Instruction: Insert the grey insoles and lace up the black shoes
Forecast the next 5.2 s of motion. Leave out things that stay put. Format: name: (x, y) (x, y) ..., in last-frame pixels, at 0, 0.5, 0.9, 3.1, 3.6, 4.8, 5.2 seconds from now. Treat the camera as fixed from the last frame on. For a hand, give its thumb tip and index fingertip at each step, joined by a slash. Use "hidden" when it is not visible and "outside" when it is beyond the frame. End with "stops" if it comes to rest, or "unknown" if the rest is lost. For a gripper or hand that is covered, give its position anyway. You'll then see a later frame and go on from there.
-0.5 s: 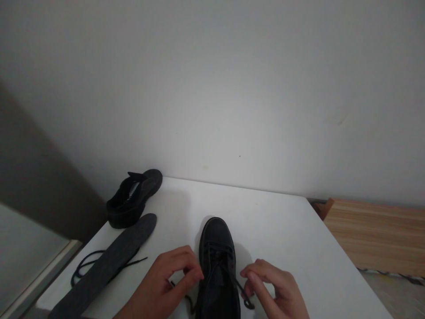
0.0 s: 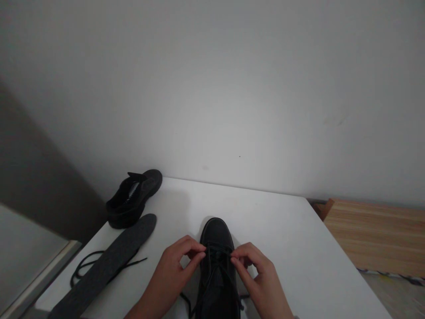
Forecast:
black shoelace: (218, 256) (218, 253) (223, 254) (218, 256) (219, 249) (191, 242) (91, 305)
left hand: (204, 252)/(207, 257) (202, 251)/(204, 255) (201, 257)/(205, 258) (207, 297)/outside (207, 243)/(212, 248) unknown
right hand: (232, 256)/(231, 262) (238, 250)/(235, 259) (247, 253)/(246, 254) unknown

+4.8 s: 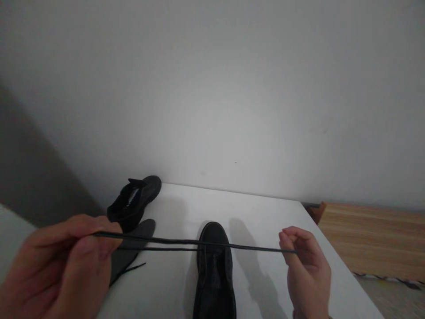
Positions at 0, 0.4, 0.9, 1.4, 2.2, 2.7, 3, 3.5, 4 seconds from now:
black leather shoe: (214, 273) (214, 273) (214, 273) (214, 273) (215, 276) (221, 280) stops
black shoelace: (189, 243) (98, 298) hidden hidden (138, 234) stops
right hand: (280, 234)/(282, 233) (223, 270)/(218, 272) (197, 314)/(189, 261) (220, 290)/(210, 283) (232, 290)/(217, 259) (239, 285)/(228, 255) (239, 282)/(230, 254) stops

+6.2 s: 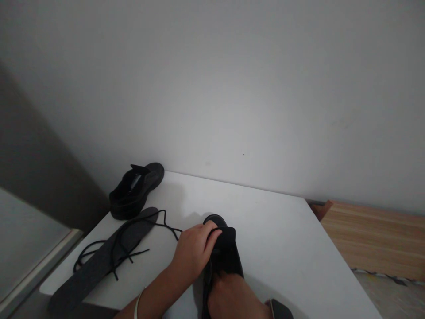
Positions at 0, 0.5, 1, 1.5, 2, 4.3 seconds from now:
right hand: (217, 296)/(212, 303) (217, 296)/(212, 303) (218, 297)/(213, 305) (219, 295)/(213, 301) (221, 284)/(210, 277) (230, 309)/(222, 309)

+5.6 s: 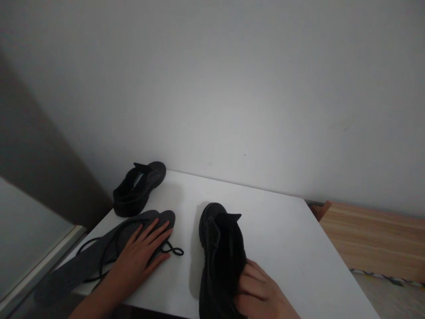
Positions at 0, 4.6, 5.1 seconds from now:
black leather shoe: (222, 261) (167, 194) (167, 194)
grey insole: (139, 256) (118, 267) (118, 267)

